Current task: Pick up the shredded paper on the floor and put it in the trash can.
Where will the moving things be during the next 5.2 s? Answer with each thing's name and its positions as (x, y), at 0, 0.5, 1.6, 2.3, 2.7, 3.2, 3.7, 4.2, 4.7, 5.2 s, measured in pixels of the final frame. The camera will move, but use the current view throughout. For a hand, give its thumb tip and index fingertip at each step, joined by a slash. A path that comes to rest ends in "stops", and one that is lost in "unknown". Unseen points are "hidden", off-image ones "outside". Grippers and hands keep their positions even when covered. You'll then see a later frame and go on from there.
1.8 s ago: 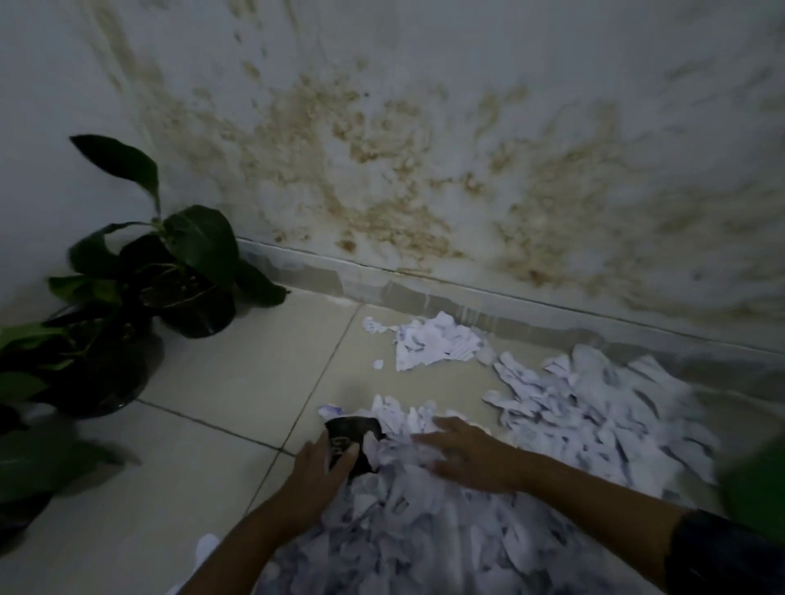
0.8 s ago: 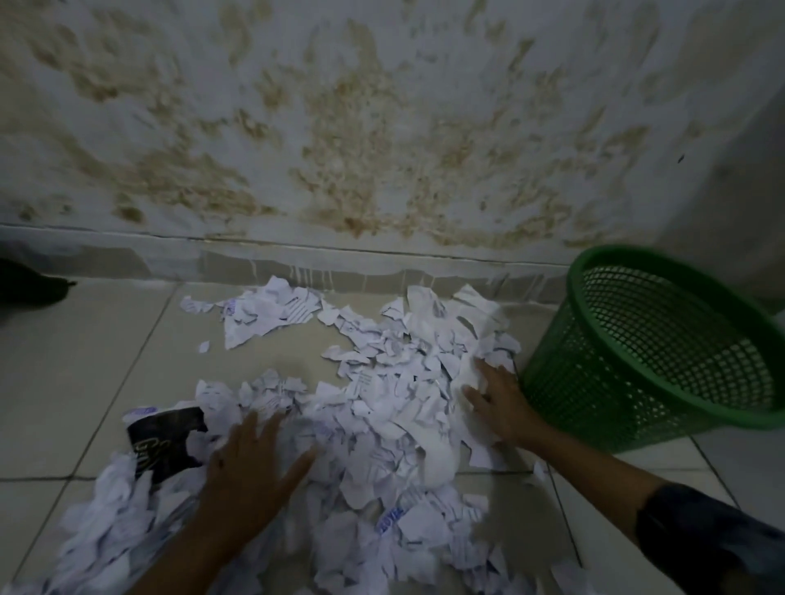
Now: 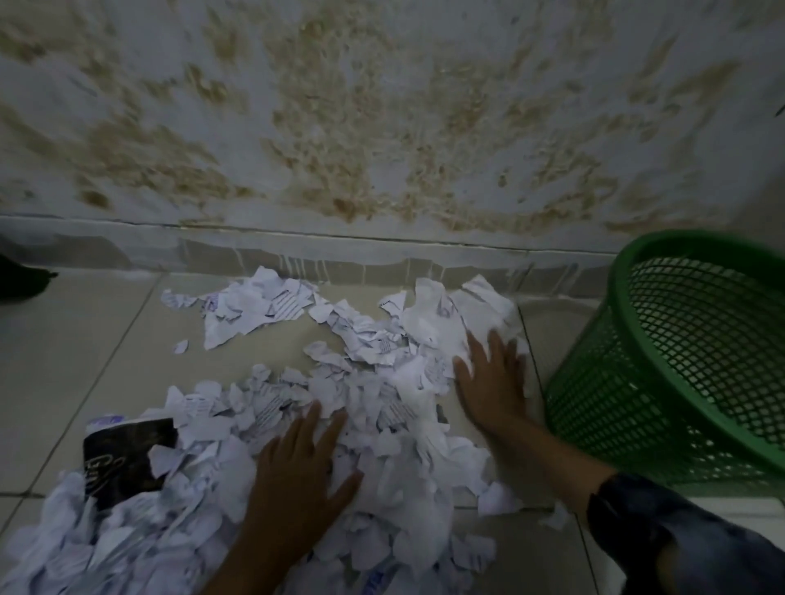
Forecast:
green mesh trash basket: (681, 362) (681, 362) (681, 362) (681, 362) (681, 362) (681, 362) (676, 359) (513, 317) (538, 317) (559, 330)
pile of torn white paper: (343, 472) (335, 456) (284, 420) (293, 523) outside (435, 573) stops
left hand: (360, 459)/(339, 425) (308, 385)/(291, 379) (251, 320)/(243, 296) (287, 440)/(261, 402) (297, 431)/(280, 388) (635, 274)/(581, 249) (639, 349)/(609, 280) (446, 308)/(413, 248) (473, 304)/(446, 233) (322, 432)/(280, 368)
right hand: (459, 354)/(470, 330) (424, 323)/(422, 309) (267, 320)/(269, 313) (358, 397)/(382, 356) (323, 451)/(322, 376) (612, 284)/(638, 214) outside (655, 331)/(654, 243) (666, 329)/(667, 250) (349, 459)/(336, 399)

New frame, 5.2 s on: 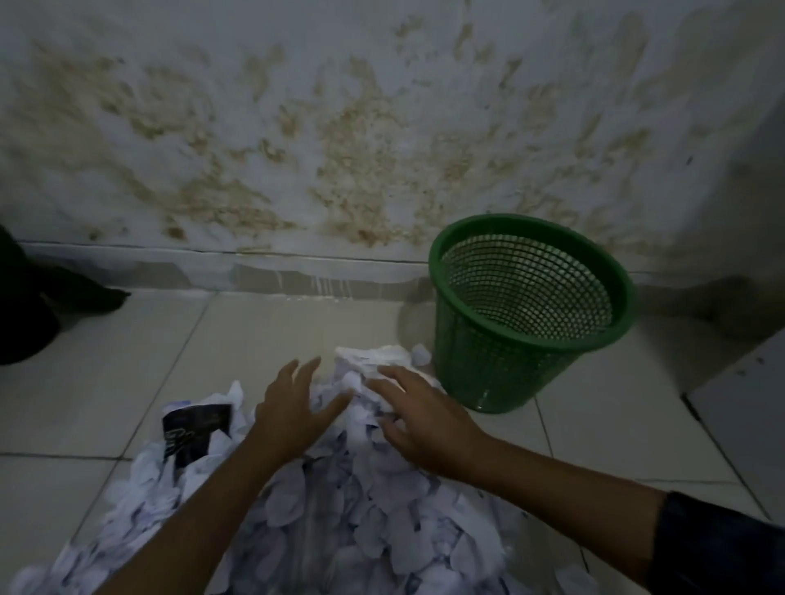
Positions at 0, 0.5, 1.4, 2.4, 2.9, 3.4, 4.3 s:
pile of torn white paper: (343, 497) (307, 510) (382, 484) (382, 484) (382, 484) (382, 484) (289, 533)
handful of white paper scraps: hidden hidden (425, 279) (519, 309) (516, 317) (513, 326) hidden
handful of white paper scraps: hidden hidden (352, 307) (421, 262) (515, 221) hidden hidden
left hand: (359, 388)/(320, 356) (322, 434)/(314, 434) (350, 297)/(338, 335) (413, 245)/(407, 284) (523, 203)/(514, 230) (482, 228)/(484, 246) (339, 499)/(330, 403)
right hand: (377, 413)/(366, 374) (355, 442)/(359, 433) (434, 245)/(434, 261) (526, 255)/(523, 262) (528, 253)/(522, 261) (538, 268)/(533, 259) (343, 479)/(355, 411)

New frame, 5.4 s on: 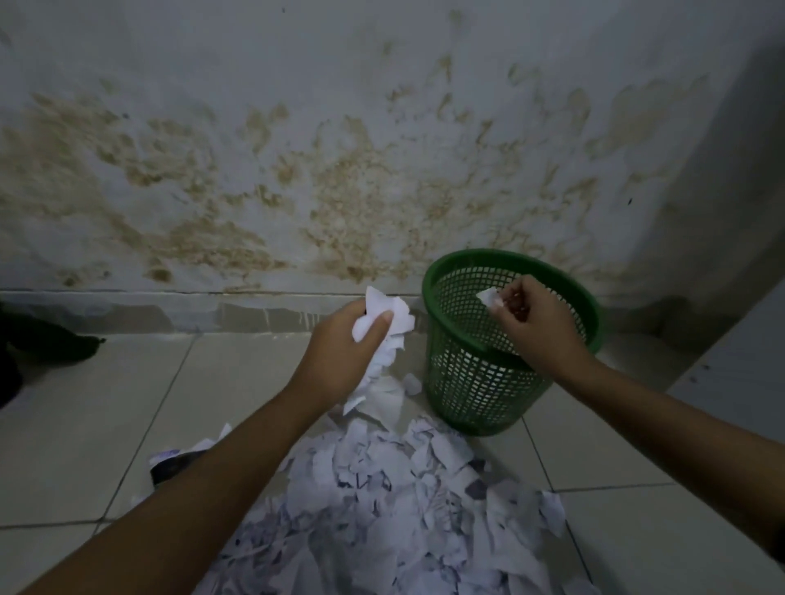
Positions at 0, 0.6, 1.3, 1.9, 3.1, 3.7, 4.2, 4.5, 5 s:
pile of torn white paper: (368, 515) (368, 515) (347, 564) (326, 577) (459, 499) (459, 499) (339, 522) (330, 535) (321, 561)
handful of white paper scraps: (381, 331) (486, 325) hidden hidden hidden hidden hidden hidden hidden
handful of white paper scraps: hidden hidden hidden (309, 460) (501, 275) hidden hidden hidden hidden
left hand: (387, 310)/(395, 301) (492, 275)/(488, 274) (364, 506)/(341, 432) (323, 454)/(304, 476) (522, 253)/(497, 259) (391, 301)/(390, 312) (350, 441)/(338, 409) (346, 455)/(339, 426) (349, 494)/(337, 469)
right hand: (488, 296)/(499, 302) (532, 332)/(530, 326) (381, 510)/(382, 443) (369, 455)/(378, 461) (527, 297)/(538, 281) (413, 322)/(407, 278) (363, 398)/(373, 362) (345, 416)/(348, 391) (351, 487)/(355, 476)

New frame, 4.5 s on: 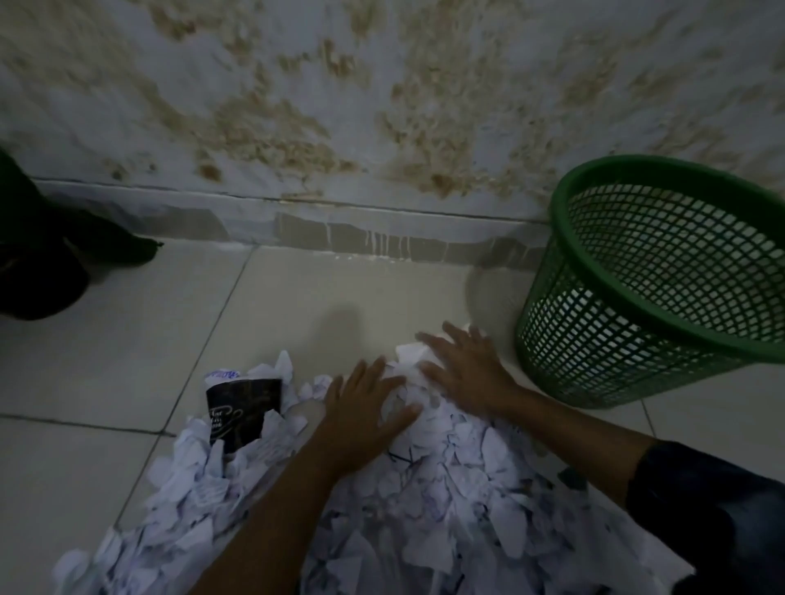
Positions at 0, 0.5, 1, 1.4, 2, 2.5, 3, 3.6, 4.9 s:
pile of torn white paper: (392, 497) (381, 524) (621, 561) (621, 561) (621, 561) (621, 561) (621, 561) (459, 563) (416, 583)
handful of white paper scraps: hidden hidden (465, 339) (611, 218) hidden hidden hidden hidden hidden
handful of white paper scraps: hidden (402, 442) (375, 329) (482, 243) (698, 157) (662, 314) hidden hidden hidden
handful of white paper scraps: hidden hidden hidden hidden hidden hidden hidden (532, 483) (756, 316)
handful of white paper scraps: hidden hidden hidden hidden hidden hidden hidden (500, 500) (678, 136)
left hand: (418, 414)/(406, 371) (417, 457)/(401, 419) (369, 301)/(355, 290) (477, 203)/(475, 193) (689, 102)/(656, 81) (666, 193)/(634, 175) (521, 392)/(499, 378) (529, 521)/(508, 492) (667, 84)/(653, 98)
right hand: (416, 362)/(418, 331) (419, 448)/(422, 429) (470, 308)/(473, 312) (635, 175)/(632, 147) (661, 266)/(690, 209) (732, 240)/(726, 214) (539, 421)/(522, 405) (518, 508)/(509, 464) outside

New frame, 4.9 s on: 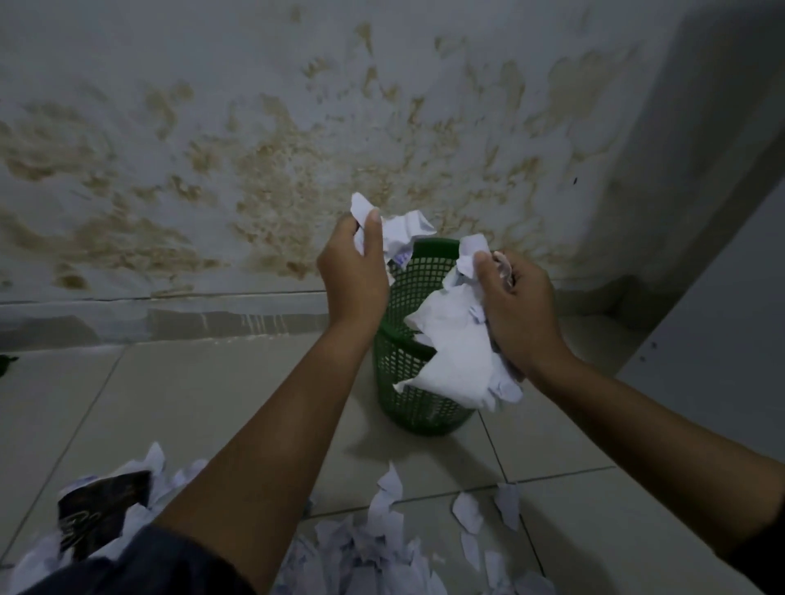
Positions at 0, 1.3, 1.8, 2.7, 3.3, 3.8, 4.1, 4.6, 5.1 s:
green mesh trash basket: (429, 337) (343, 328) (259, 347) stops
flattened black paper cup: (101, 510) (101, 510) (101, 510) (99, 511) (133, 535) (76, 398) (222, 286) hidden hidden
pile of torn white paper: (343, 558) (343, 558) (343, 558) outside outside stops
handful of white paper scraps: hidden hidden hidden hidden outside (28, 417) (87, 324) (245, 290) (213, 366)
left hand: (370, 208)/(377, 213) (244, 248)/(262, 259) (132, 304)/(161, 299) (48, 535)/(8, 510) (93, 581)/outside (39, 355)/(35, 400) (82, 261)/(72, 310) (235, 250)/(252, 274) (89, 280)/(116, 280)
right hand: (482, 253)/(480, 289) (415, 246)/(405, 244) (319, 281)/(327, 263) (48, 522)/(120, 442) (122, 519)/(133, 511) (68, 367)/(104, 364) (240, 264)/(242, 255) (304, 311)/(292, 287) (203, 348)/(190, 325)

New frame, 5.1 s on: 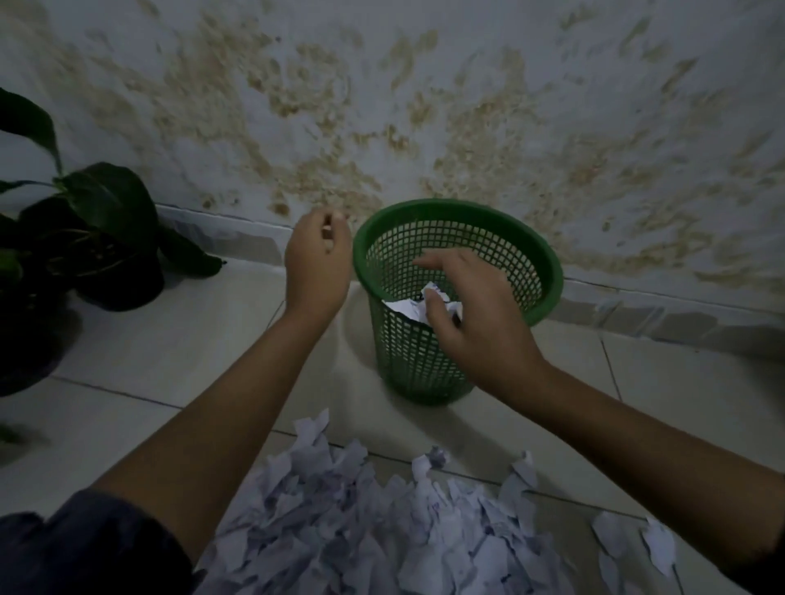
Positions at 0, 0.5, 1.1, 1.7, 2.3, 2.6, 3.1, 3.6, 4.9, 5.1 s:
pile of torn white paper: (374, 521) (374, 521) (308, 578) (441, 539) (441, 539) (441, 539) (441, 539) (441, 539) outside outside
handful of white paper scraps: hidden hidden (330, 497) (366, 405) (431, 266) (455, 236) (394, 325) stops
left hand: (335, 208)/(346, 212) (294, 377)/(286, 347) (320, 478)/(308, 491) (348, 336)/(350, 379) (427, 182)/(409, 230) (469, 157)/(449, 203) (415, 218)/(408, 247) (368, 262)/(364, 288) (408, 499)/(394, 471) (423, 532)/(404, 489)
right hand: (427, 290)/(415, 267) (322, 425)/(317, 383) (313, 483)/(318, 481) (367, 334)/(379, 377) (458, 188)/(468, 227) (490, 164)/(489, 195) (510, 239)/(501, 236) (473, 284)/(464, 266) (421, 489)/(416, 450) (401, 536)/(396, 493)

